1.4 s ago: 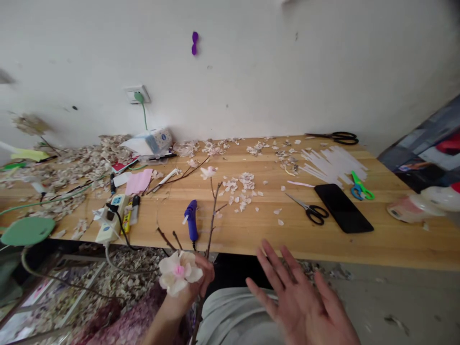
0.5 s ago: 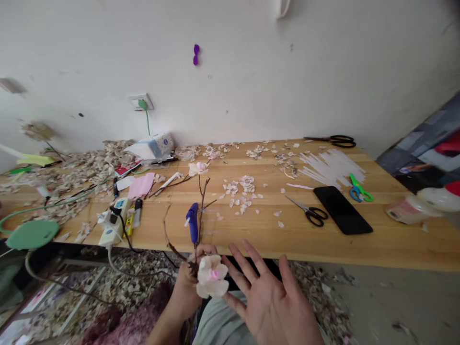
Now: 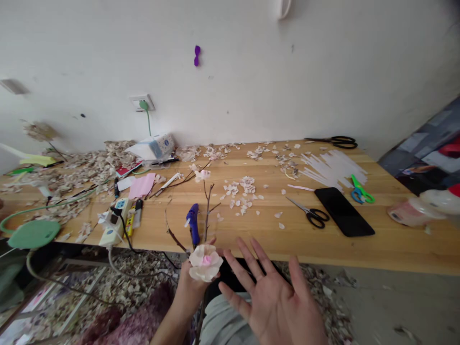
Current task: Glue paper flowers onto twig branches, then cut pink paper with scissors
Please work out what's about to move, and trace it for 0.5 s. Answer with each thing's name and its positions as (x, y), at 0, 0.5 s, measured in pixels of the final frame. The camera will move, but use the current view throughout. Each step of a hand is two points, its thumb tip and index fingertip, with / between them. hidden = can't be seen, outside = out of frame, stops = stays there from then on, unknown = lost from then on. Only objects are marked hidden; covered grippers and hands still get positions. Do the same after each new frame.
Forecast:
forked twig branch with paper flowers: (199, 247) (189, 249)
left hand: (222, 266)/(216, 245) (217, 263)/(208, 241)
right hand: (293, 252)/(255, 236) (281, 257)/(253, 233)

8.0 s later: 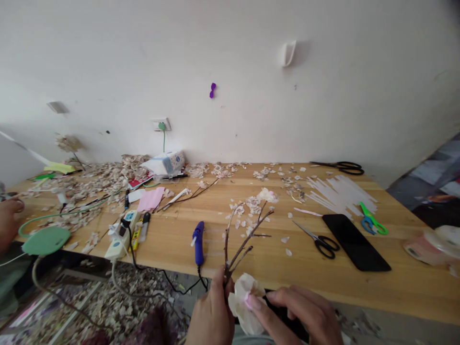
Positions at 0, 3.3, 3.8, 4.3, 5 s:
forked twig branch with paper flowers: (229, 271) (246, 330) (246, 335) (242, 330) (172, 285)
left hand: (221, 298)/(225, 268) (210, 253)/(207, 253) (212, 252)/(212, 263) (210, 265)/(214, 261) (166, 265)/(169, 255)

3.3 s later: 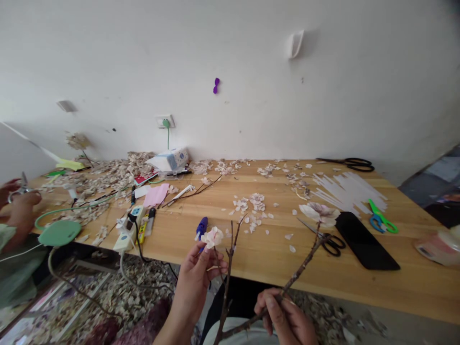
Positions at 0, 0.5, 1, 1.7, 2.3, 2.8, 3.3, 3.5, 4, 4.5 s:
forked twig branch with paper flowers: (248, 321) (248, 325) (244, 320) (177, 276) (180, 272) (201, 259) (210, 260) (229, 264) (235, 272) (233, 273)
blue hot glue gun: (202, 228) (202, 228) (202, 228) (202, 237) (272, 279) (262, 285) (246, 293) (229, 274) (237, 261) (239, 261)
left hand: (213, 247)/(210, 247) (215, 246)/(215, 257) (213, 258)/(217, 255) (171, 257)/(174, 248) (171, 248)/(163, 235) (193, 244)/(191, 238) (206, 229)/(210, 243) (223, 238)/(225, 249) (234, 243)/(232, 258) (232, 239)/(235, 255)

